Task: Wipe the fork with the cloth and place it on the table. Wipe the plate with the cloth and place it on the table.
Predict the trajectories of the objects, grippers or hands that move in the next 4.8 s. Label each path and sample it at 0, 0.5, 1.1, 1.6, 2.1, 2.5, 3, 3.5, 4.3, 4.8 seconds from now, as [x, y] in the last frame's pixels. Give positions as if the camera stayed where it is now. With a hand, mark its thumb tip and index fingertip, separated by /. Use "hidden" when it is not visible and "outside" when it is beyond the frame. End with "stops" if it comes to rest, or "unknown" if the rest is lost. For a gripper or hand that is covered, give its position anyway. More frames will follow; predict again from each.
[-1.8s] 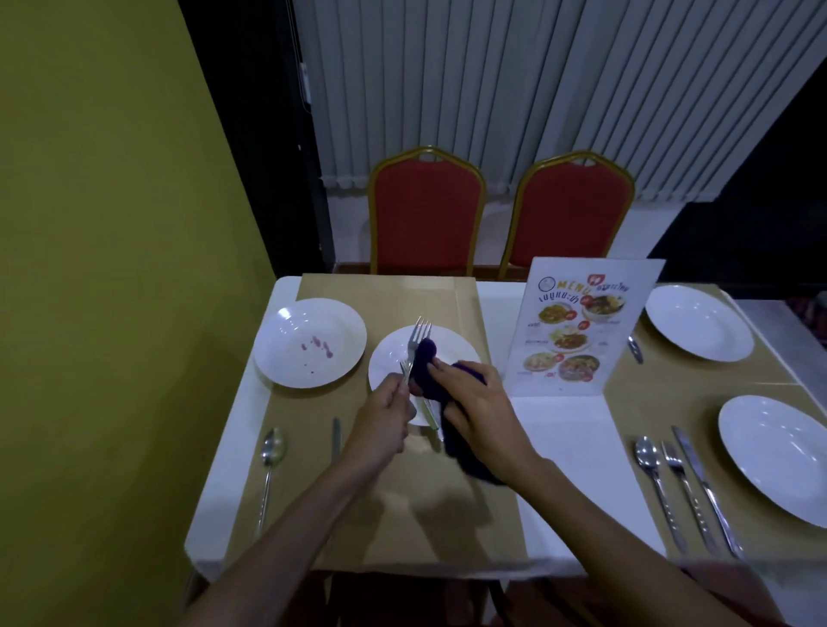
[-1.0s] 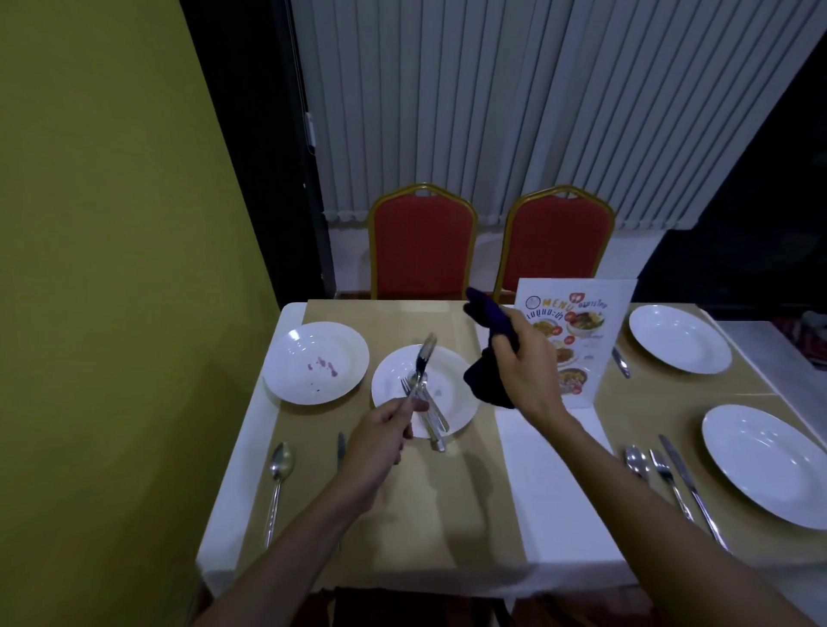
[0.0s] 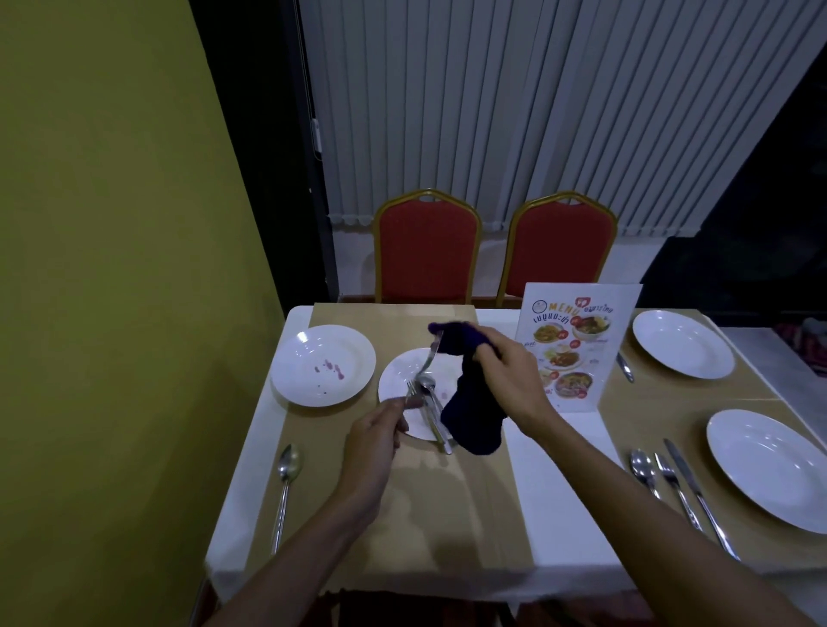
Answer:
dark purple cloth: [472, 394] [444, 432] [413, 467] [403, 462] [387, 468] [385, 468] [394, 473] [392, 477] [437, 448] [438, 433]
silver fork: [424, 371] [419, 393] [364, 378] [304, 486] [295, 486] [288, 481] [289, 481] [287, 484] [295, 506] [295, 506]
silver table knife: [348, 499] [348, 499] [348, 499] [348, 499] [348, 499] [348, 499] [322, 489] [318, 515] stops
left hand: [398, 402]/[424, 401] [389, 363]/[388, 355] [370, 354]/[378, 360] [322, 486]/[326, 473] [314, 531]/[317, 483] [328, 526]/[326, 476] [334, 553]/[332, 488] [317, 548]/[318, 485] [402, 416]/[396, 405] [336, 385]/[337, 383]
right hand: [478, 349]/[452, 334] [407, 377]/[417, 382] [386, 426]/[397, 434] [380, 431]/[391, 433] [365, 436]/[375, 435] [365, 438]/[373, 435] [373, 444]/[381, 440] [370, 446]/[378, 443] [419, 414]/[427, 414] [419, 401]/[432, 389]

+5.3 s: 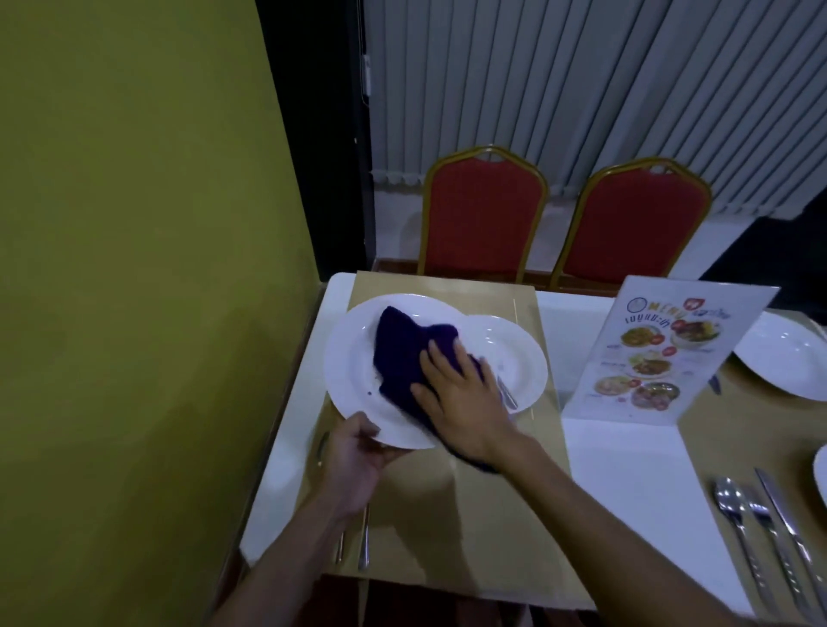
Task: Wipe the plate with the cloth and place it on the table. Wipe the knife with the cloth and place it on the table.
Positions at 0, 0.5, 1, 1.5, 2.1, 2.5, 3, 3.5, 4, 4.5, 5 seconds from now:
dark purple cloth: [413, 365] [458, 412] [510, 355] [533, 471] [454, 507] [490, 444] [551, 498] [593, 498] [562, 488] [535, 446] [517, 441]
white plate: [401, 371] [458, 399] [516, 494] [449, 426] [501, 480] [522, 498] [485, 512] [458, 504] [469, 490] stops
left hand: [382, 432]/[390, 413] [409, 477]/[436, 440] [422, 555]/[436, 493] [392, 487]/[412, 438] [377, 437]/[455, 442] [381, 450]/[446, 438] [385, 459]/[417, 454] [402, 510]/[410, 509] [431, 501]/[403, 494] [490, 393]/[496, 387] [497, 384]/[484, 373]
right hand: [417, 386]/[421, 351] [423, 457]/[427, 394] [468, 375]/[473, 313] [539, 515]/[521, 458] [447, 513]/[416, 441] [457, 433]/[457, 374] [545, 454]/[555, 408] [592, 441]/[587, 418] [554, 438]/[546, 417] [548, 408]/[546, 384] [543, 411]/[548, 387]

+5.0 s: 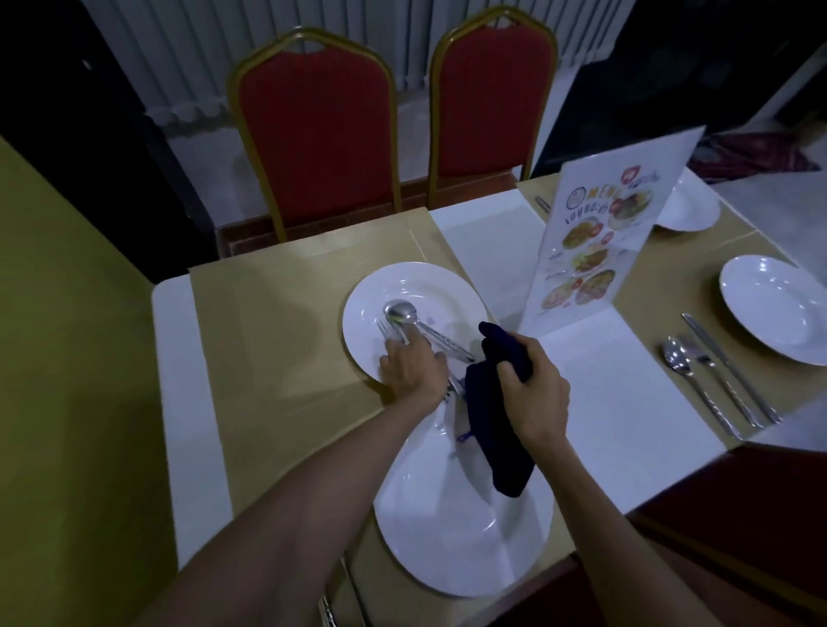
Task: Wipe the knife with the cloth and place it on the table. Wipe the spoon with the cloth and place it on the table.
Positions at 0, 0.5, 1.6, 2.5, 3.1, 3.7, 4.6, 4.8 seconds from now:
dark purple cloth: [495, 414] [473, 424] [556, 609] outside [359, 454] [362, 357] [454, 337] [483, 355]
silver table knife: [433, 362] [419, 383] [541, 523] [516, 468] [288, 258] [279, 350] [285, 314] [285, 314]
left hand: [438, 348]/[417, 339] [400, 403]/[417, 423] outside [419, 474]/[397, 425] [296, 255]/[313, 259] [269, 376]/[290, 354] [371, 305]/[372, 311] [442, 314]/[429, 335]
right hand: [509, 365]/[504, 335] [466, 410]/[449, 354] [543, 569]/[491, 520] [488, 548]/[479, 498] [300, 393]/[319, 398] [337, 311]/[347, 308] [455, 281]/[459, 286] [481, 299]/[485, 303]

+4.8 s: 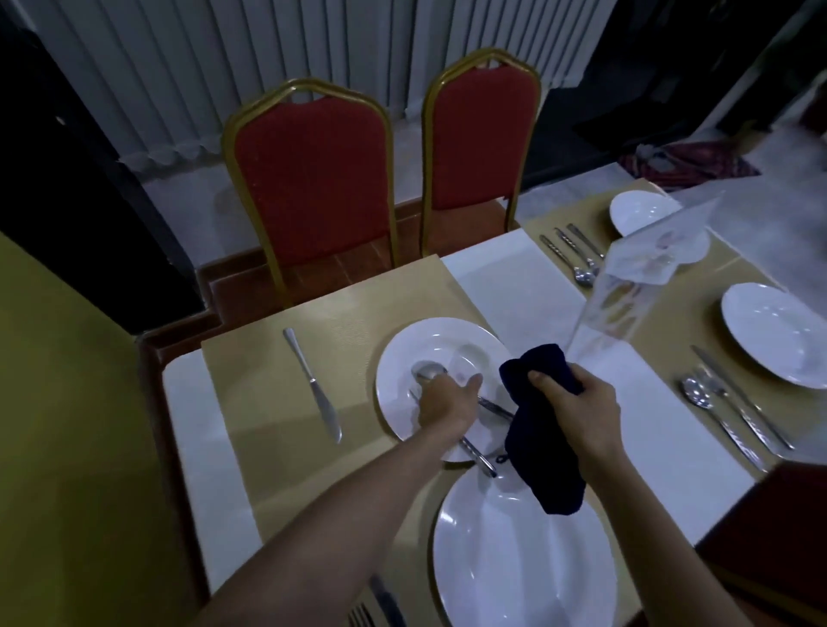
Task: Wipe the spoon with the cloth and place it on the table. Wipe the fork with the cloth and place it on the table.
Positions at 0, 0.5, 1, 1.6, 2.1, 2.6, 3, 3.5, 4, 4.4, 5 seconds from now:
dark purple cloth: [543, 430] [568, 413] [611, 480] [671, 522] [732, 593] [651, 616] [585, 626] [462, 502] [397, 445] [381, 430] [522, 427]
silver spoon: [465, 392] [534, 434] outside outside outside [667, 562] [526, 485] [302, 409] [257, 433] [249, 407] [249, 408]
left hand: [478, 374]/[464, 394] [504, 442]/[521, 455] [562, 528]/[590, 572] [593, 592]/[611, 623] [603, 597]/outside [553, 493]/[530, 462] [478, 424]/[477, 438] [310, 385]/[318, 406] [274, 425]/[278, 387] [263, 405]/[250, 367] [466, 409]/[436, 414]
right hand: [533, 371]/[537, 375] [564, 437]/[546, 382] [605, 518]/[586, 464] [651, 552]/[649, 489] [727, 513]/[695, 452] [597, 514]/[579, 489] [509, 542]/[512, 527] [414, 460]/[425, 450] [361, 403]/[372, 388] [347, 393]/[359, 378] [519, 383]/[512, 364]

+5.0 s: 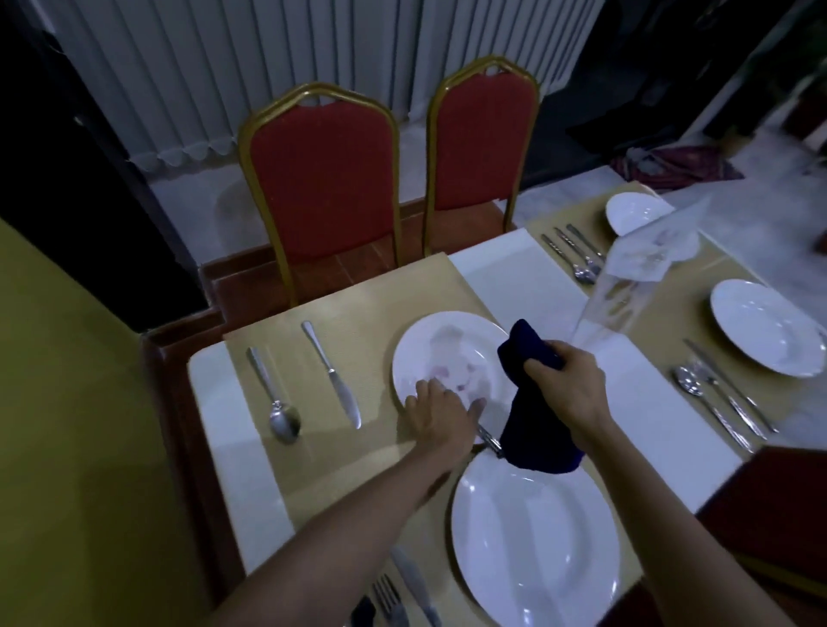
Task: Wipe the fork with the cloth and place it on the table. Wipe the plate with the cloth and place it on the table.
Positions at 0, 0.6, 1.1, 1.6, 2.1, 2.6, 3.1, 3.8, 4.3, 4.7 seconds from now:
dark purple cloth: [532, 407] [576, 422] [664, 473] [730, 521] [673, 600] [504, 534] [440, 439] [411, 413] [463, 406] [526, 396]
silver fork: [476, 427] [539, 458] [607, 535] [700, 508] [625, 541] [453, 443] [305, 371] [298, 388] stops
left hand: [477, 394]/[448, 400] [529, 452]/[545, 472] [624, 508]/[624, 508] [648, 530]/[671, 542] [598, 448]/[580, 436] [431, 385]/[434, 397] [324, 374]/[333, 375] [309, 384]/[299, 345] [382, 365]/[369, 355] [431, 390]/[420, 377]
right hand: [529, 367]/[523, 350] [571, 444]/[545, 397] [665, 495]/[663, 438] [758, 475]/[724, 442] [606, 488]/[592, 484] [453, 446]/[476, 481] [405, 379]/[419, 398] [380, 362]/[392, 365] [449, 354]/[455, 359] [514, 342]/[515, 349]

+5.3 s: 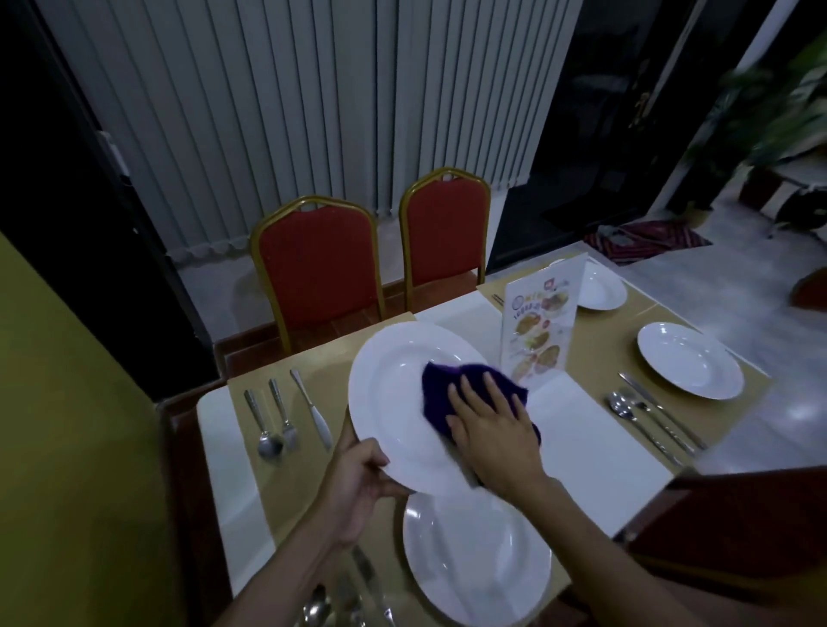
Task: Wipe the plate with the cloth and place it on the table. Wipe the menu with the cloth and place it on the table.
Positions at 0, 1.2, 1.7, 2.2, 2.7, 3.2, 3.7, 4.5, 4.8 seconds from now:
dark purple cloth: [468, 398] [492, 477] [446, 402] [450, 430] [442, 430] [535, 451] [759, 483] [674, 389] [675, 311]
white plate: [424, 407] [454, 441] [458, 460] [355, 395] [370, 377] stops
menu card in a stand: [540, 323] [540, 323] [540, 323] [540, 323] [540, 323] [540, 323] [540, 323] [543, 328] [623, 317]
left hand: [389, 462]/[391, 404] [415, 504]/[416, 455] [366, 433]/[400, 440] [310, 400]/[319, 406] [342, 395]/[340, 396] [428, 409]/[428, 369] [616, 449]/[592, 410] [514, 348]/[513, 344] [580, 308]/[583, 316]
right hand: [456, 414]/[451, 383] [488, 492]/[464, 459] [421, 397]/[414, 358] [444, 406]/[432, 385] [438, 405]/[430, 388] [535, 422]/[526, 406] [751, 446]/[733, 415] [661, 363]/[646, 344] [670, 305]/[662, 279]

